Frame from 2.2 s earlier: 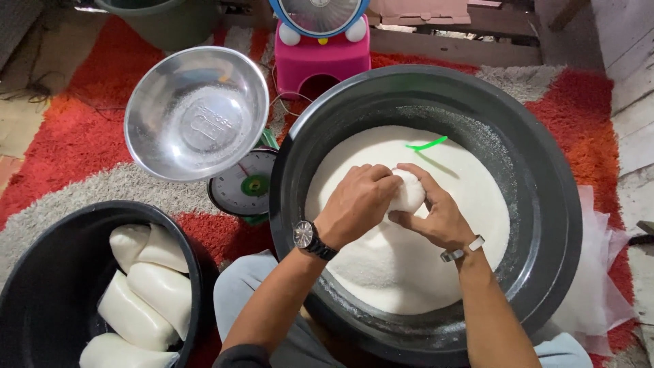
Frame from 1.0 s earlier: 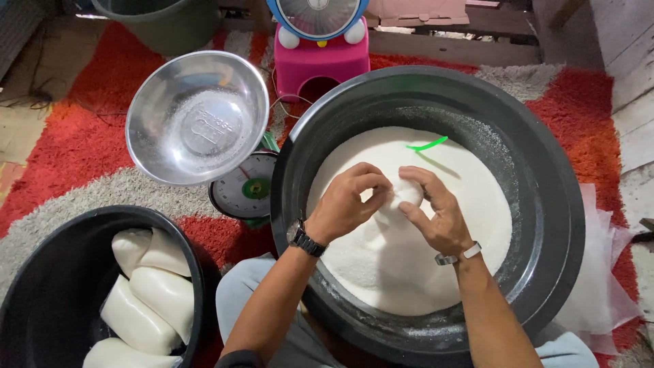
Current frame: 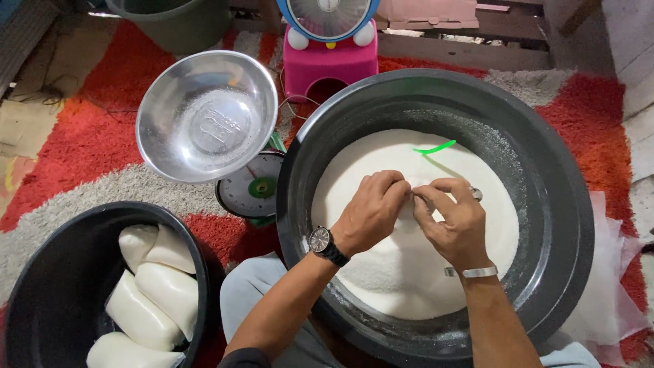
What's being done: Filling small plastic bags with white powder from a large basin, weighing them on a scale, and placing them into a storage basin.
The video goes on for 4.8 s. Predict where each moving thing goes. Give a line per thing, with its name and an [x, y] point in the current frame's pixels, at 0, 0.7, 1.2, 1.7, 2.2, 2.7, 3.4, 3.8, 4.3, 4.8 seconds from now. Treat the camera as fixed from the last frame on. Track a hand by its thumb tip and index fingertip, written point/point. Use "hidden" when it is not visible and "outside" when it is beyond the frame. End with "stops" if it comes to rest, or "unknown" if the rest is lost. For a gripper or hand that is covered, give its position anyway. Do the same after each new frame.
clear plastic powder bag: [409, 208] [410, 207] [418, 208] [417, 208] [412, 206] [411, 199] [413, 203] [412, 198] [444, 205] [469, 216]
left hand: [402, 188]/[409, 189] [408, 189]/[416, 188] [414, 193]/[421, 191] [415, 195]/[417, 190] [407, 188]/[417, 182] [394, 178]/[400, 175] [413, 191]/[410, 150] [402, 178]/[407, 172] [455, 181]/[457, 179] [503, 168]/[511, 155]
right hand: [417, 196]/[415, 191] [424, 193]/[423, 194] [431, 193]/[428, 190] [432, 192]/[429, 190] [421, 201]/[428, 198] [442, 194]/[446, 193] [435, 195]/[436, 187] [450, 190]/[461, 188] [476, 183]/[494, 172] [520, 233]/[483, 189]

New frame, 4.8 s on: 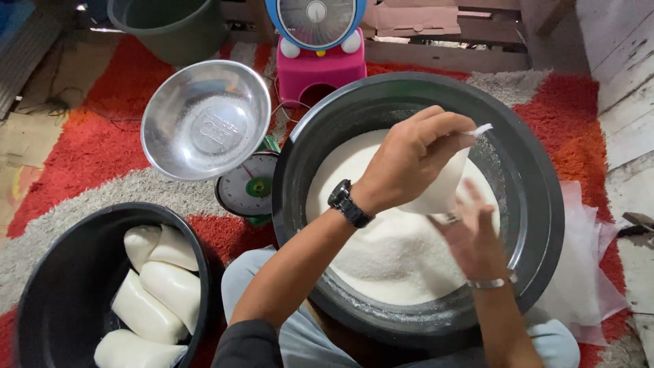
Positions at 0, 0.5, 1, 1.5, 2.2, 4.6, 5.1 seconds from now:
clear plastic powder bag: [439, 189] [449, 179] [449, 170] [443, 156] [426, 147] hidden hidden
clear plastic powder bag: [137, 352] [137, 352] [137, 352] [137, 352] [137, 352] [131, 358] outside
left hand: [465, 144]/[471, 132] [399, 144]/[405, 131] [381, 164]/[385, 162] [379, 166]/[382, 166] [382, 176]/[383, 173] [154, 332]/[100, 346] [101, 365]/[97, 365]
right hand: [491, 208]/[462, 175] [479, 197]/[475, 172] [481, 173]/[490, 145] [484, 140]/[485, 130] [463, 127]/[452, 115] unknown

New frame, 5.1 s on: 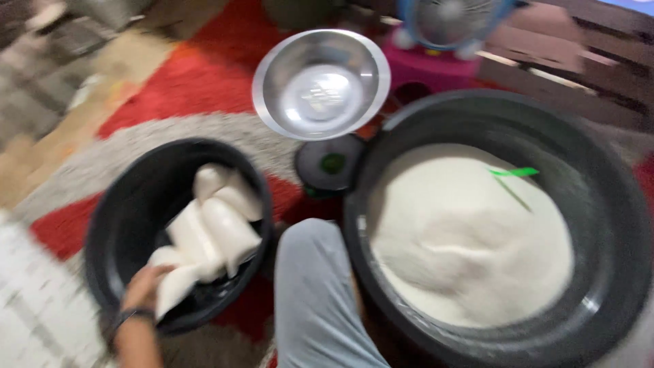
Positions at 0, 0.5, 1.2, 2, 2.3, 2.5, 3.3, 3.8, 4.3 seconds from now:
clear plastic powder bag: [172, 281] [248, 275] [517, 252] [579, 242] [581, 245] [586, 247] [586, 250] [584, 252] [605, 269]

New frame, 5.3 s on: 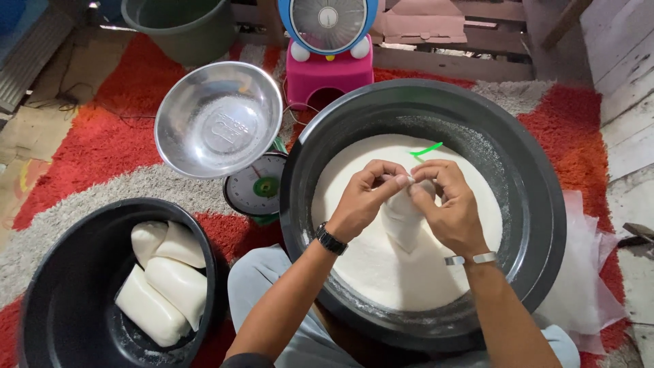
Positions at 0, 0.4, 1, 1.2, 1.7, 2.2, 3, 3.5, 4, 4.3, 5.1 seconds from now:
clear plastic powder bag: [404, 213] [409, 212] [406, 215] [409, 211] [407, 212] [409, 210] [447, 200] [484, 195] [478, 181] [482, 166] [472, 165]
left hand: [404, 178]/[406, 177] [403, 179]/[406, 185] [405, 182]/[414, 179] [398, 175]/[405, 170] [410, 176]/[423, 169] [412, 179]/[421, 177] [472, 168]/[471, 156] [521, 154]/[525, 140] [396, 135]/[401, 131] [391, 154]/[394, 152] [387, 174]/[387, 177]
right hand: [412, 184]/[413, 180] [425, 182]/[424, 181] [421, 193]/[431, 195] [432, 196]/[435, 198] [430, 192]/[432, 178] [436, 192]/[434, 184] [491, 148]/[493, 128] [503, 213]/[480, 190] [535, 171]/[553, 161] [520, 136]/[563, 119] [519, 103]/[549, 119]

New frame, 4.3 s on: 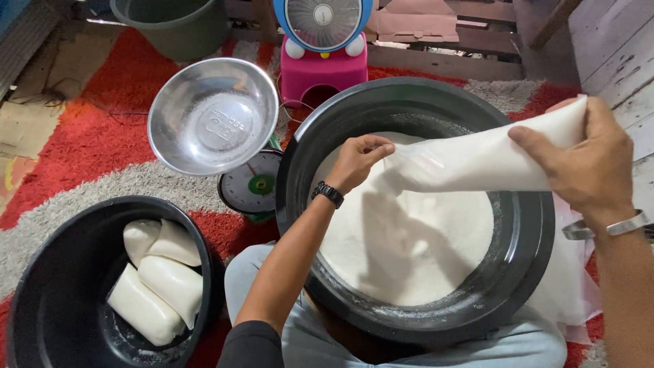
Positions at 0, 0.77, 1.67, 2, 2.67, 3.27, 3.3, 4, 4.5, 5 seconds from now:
clear plastic powder bag: [480, 162] [471, 160] [441, 156] [430, 158] [428, 165] [440, 137] [443, 137] [455, 140] [479, 140] [438, 194]
left hand: [391, 149]/[393, 147] [386, 169]/[385, 172] [375, 188]/[375, 186] [421, 181]/[415, 153] [401, 147]/[411, 142] [406, 146]/[412, 147] [408, 146]/[414, 148] [412, 183]/[411, 159] [406, 181]/[415, 154] [416, 194]/[434, 179]
right hand: [519, 132]/[561, 116] [519, 99]/[547, 116] [423, 115]/[465, 102] [408, 124]/[429, 114] [479, 142]/[476, 138] [488, 115]/[481, 110] [488, 107]/[481, 102] [507, 90]/[493, 80] [547, 114]/[526, 116] [435, 215]/[447, 174]

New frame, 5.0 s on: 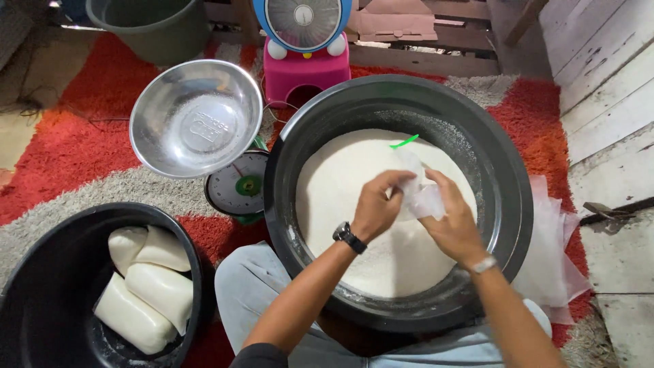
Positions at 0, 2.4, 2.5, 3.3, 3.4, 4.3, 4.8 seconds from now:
clear plastic powder bag: [132, 315] hidden hidden [304, 193] stops
green plastic scoop: [405, 142] [405, 142] [388, 145] [388, 161] [386, 182] [365, 162] [368, 166]
right hand: [417, 210]/[426, 170] [401, 153]/[397, 142] [399, 154]/[396, 150] [445, 200]/[437, 181] [442, 219]/[433, 200] [400, 179]/[393, 172] [404, 193]/[404, 191]

